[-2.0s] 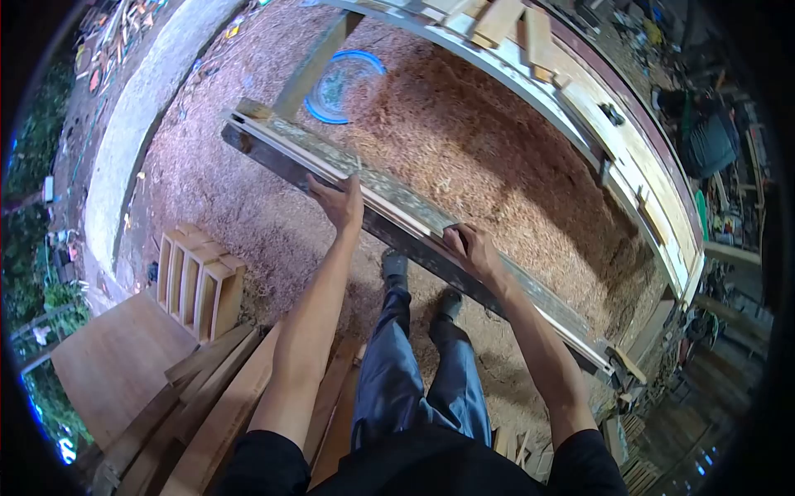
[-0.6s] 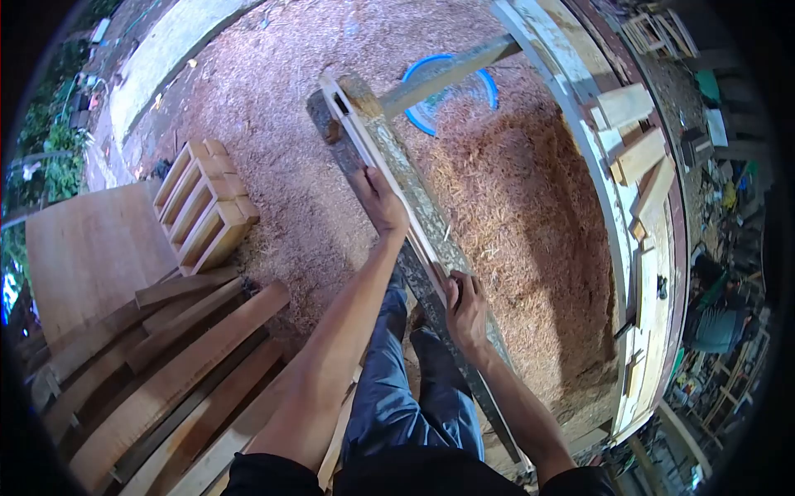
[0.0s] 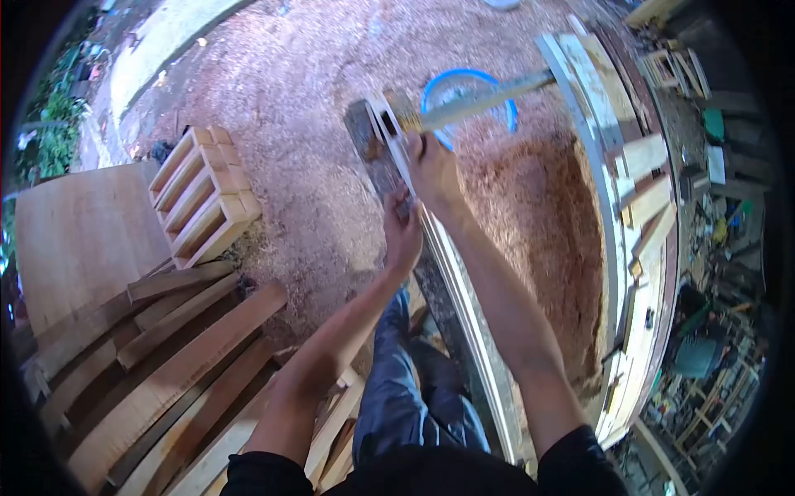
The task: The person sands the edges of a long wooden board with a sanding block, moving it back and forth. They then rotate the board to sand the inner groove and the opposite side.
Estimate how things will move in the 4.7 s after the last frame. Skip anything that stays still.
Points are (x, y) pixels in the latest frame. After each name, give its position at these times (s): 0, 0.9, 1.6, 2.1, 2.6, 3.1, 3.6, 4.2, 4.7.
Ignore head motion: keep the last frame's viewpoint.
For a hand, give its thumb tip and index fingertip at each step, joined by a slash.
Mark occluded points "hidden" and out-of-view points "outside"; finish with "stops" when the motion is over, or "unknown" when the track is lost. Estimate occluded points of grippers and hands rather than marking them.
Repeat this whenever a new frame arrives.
long grooved wooden board: (455, 279) (447, 280) (444, 280) (453, 292) (454, 282) (432, 271) (458, 337) (480, 361) (485, 372)
brown sanding block: (414, 146) (491, 347) (485, 329) (449, 223) (424, 159) (488, 343) (519, 439) (503, 469) (509, 483)
left hand: (414, 200)/(408, 191) (420, 201)/(416, 197) (416, 203)/(418, 198) (413, 203)/(407, 186) (414, 204)/(406, 187) (430, 213)/(411, 197) (491, 393)/(498, 379) (490, 430)/(505, 420) (498, 452)/(508, 446)
right hand: (413, 136)/(420, 143) (500, 340)/(491, 333) (490, 320)/(484, 315) (454, 214)/(451, 214) (424, 145)/(422, 151) (493, 344)/(491, 336) (521, 439)/(523, 432) (504, 470)/(507, 464) (512, 484)/(513, 479)

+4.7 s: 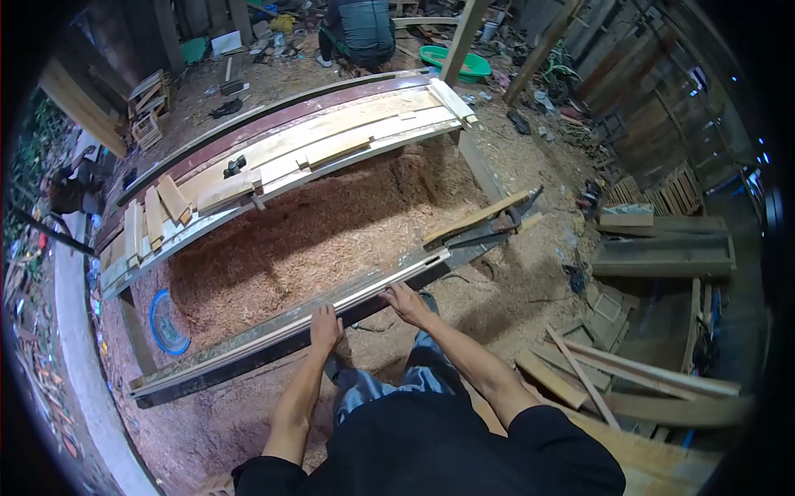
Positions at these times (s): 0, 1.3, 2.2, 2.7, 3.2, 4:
long grooved wooden board: (311, 321) (293, 344) (299, 342) (240, 345) stops
brown sanding block: (388, 294) (402, 258) (406, 261) (398, 270) (311, 313) (201, 361)
left hand: (341, 320)/(331, 309) (378, 294)/(366, 288) (385, 297)/(362, 299) (373, 307)/(360, 300) (337, 438)/(337, 438) (174, 410)/(168, 399)
right hand: (382, 292)/(388, 286) (397, 258)/(395, 257) (399, 259)/(396, 260) (393, 273)/(388, 270) (314, 334)/(324, 320) (196, 367)/(197, 356)

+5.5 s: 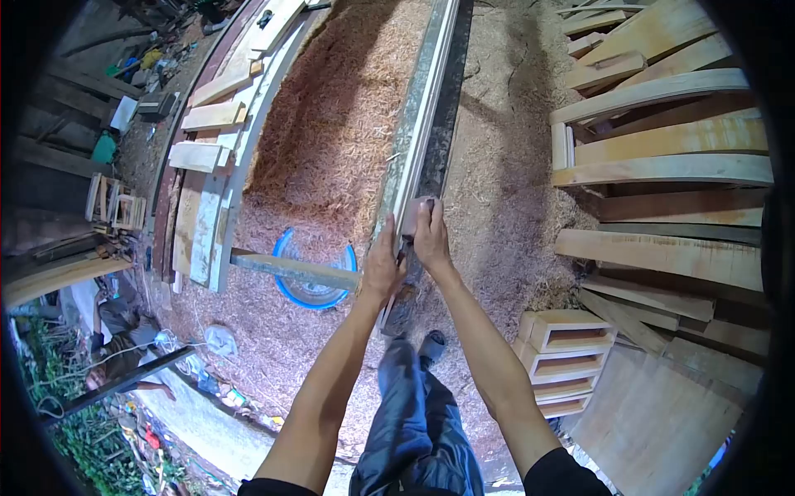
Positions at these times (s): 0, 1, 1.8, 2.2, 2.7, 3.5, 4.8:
long grooved wooden board: (426, 112) (441, 117) (431, 132) (433, 143) (440, 133) stops
brown sanding block: (419, 215) (421, 169) (418, 189) (401, 262) (402, 263) (395, 279) (412, 221)
left hand: (400, 254)/(387, 212) (400, 258)/(391, 214) (394, 285)/(380, 242) (390, 302)/(373, 264) (393, 311)/(375, 266) stops
right hand: (425, 204)/(427, 201) (418, 161)/(425, 164) (413, 184)/(426, 179) (394, 258)/(408, 246) (400, 258)/(408, 250) (391, 271)/(404, 260) (407, 215)/(417, 209)

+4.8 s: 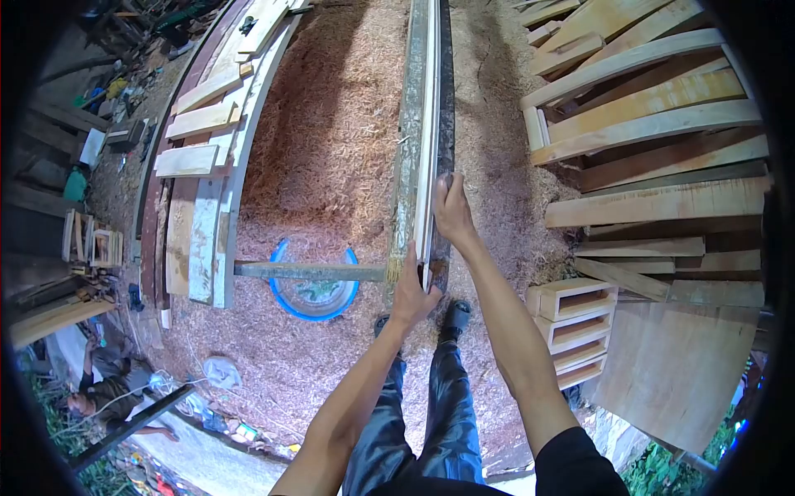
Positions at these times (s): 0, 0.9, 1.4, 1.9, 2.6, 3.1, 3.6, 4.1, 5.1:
brown sanding block: (442, 190) (438, 234) (438, 246) (439, 256) (438, 244) (440, 223) (441, 226) (444, 183) (439, 239)
right hand: (439, 183)/(444, 179) (437, 228)/(443, 219) (437, 242)/(441, 233) (450, 250)/(447, 240) (439, 236)/(445, 229) (439, 219)/(445, 213) (435, 221)/(442, 213) (443, 173)/(446, 177) (445, 231)/(445, 224)

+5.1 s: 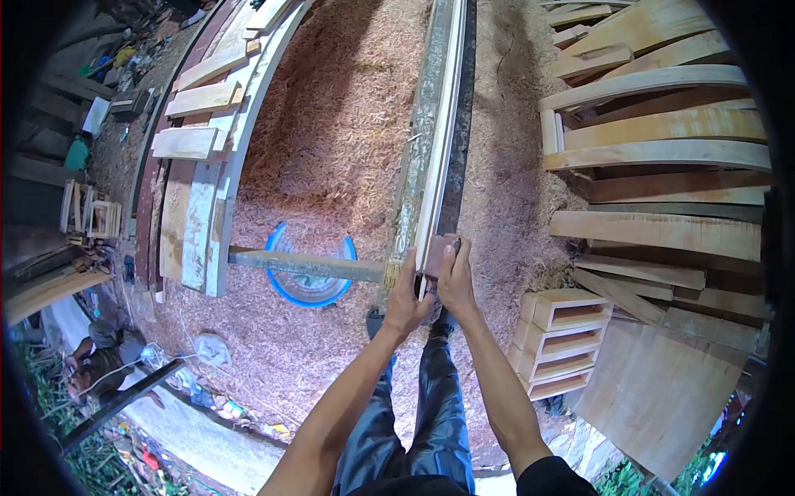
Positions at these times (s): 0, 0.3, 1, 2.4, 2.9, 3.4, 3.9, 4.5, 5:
long grooved wooden board: (445, 128) (444, 127) (449, 121) (452, 84) (451, 85) (454, 79) (452, 83) (451, 77) (451, 84)
brown sanding block: (441, 253) (446, 232) (445, 239) (457, 161) (453, 188) (447, 204) (453, 147) (462, 117) (460, 123)
left hand: (426, 292)/(408, 247) (429, 293)/(410, 248) (429, 287)/(410, 250) (432, 268)/(411, 251) (433, 268)/(412, 251) (432, 270)/(411, 248) (442, 186)/(426, 158) (448, 190)/(427, 156) (450, 192)/(428, 161)
right hand: (449, 246)/(450, 236) (448, 225)/(453, 220) (441, 230)/(449, 223) (455, 154)/(458, 152) (450, 183)/(452, 176) (440, 194)/(450, 185) (445, 142)/(459, 138) (466, 102)/(468, 109) (458, 113)/(463, 119)

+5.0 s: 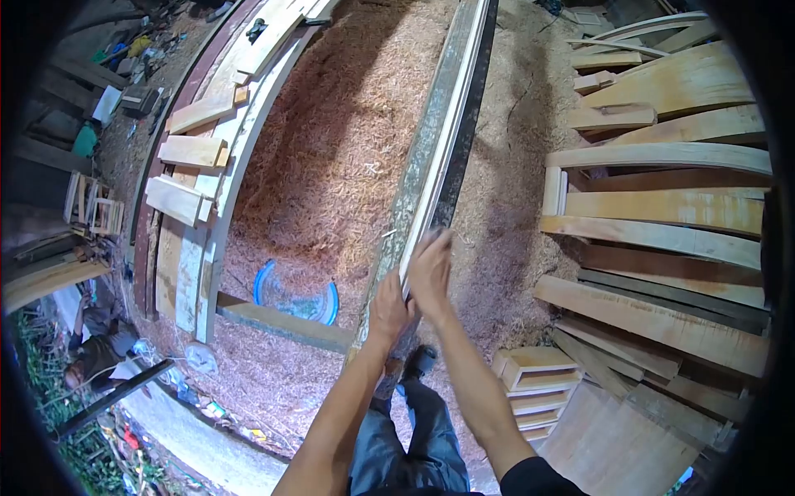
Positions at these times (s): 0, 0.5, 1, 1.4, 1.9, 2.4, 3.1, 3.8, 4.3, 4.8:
long grooved wooden board: (435, 180) (435, 185) (438, 175) (432, 186) (435, 177) (437, 163) (446, 144) (446, 133) stops
brown sanding block: (430, 243) (425, 257) (430, 254) (451, 182) (456, 166) (449, 184) (460, 158) (468, 120) (457, 159) (461, 150)
left hand: (412, 301)/(396, 268) (411, 296)/(394, 265) (410, 299)/(396, 266) (408, 300)/(394, 267) (408, 300)/(394, 268) (408, 300)/(395, 268) (425, 245)/(413, 214) (428, 235)/(415, 202) stops
right hand: (428, 233)/(435, 235) (419, 251)/(428, 247) (426, 242)/(431, 240) (446, 177)/(452, 183) (450, 158)/(455, 165) (449, 175)/(452, 177) (455, 147)/(459, 155) (466, 109)/(466, 117) (455, 150)/(457, 156) (456, 143)/(459, 147)

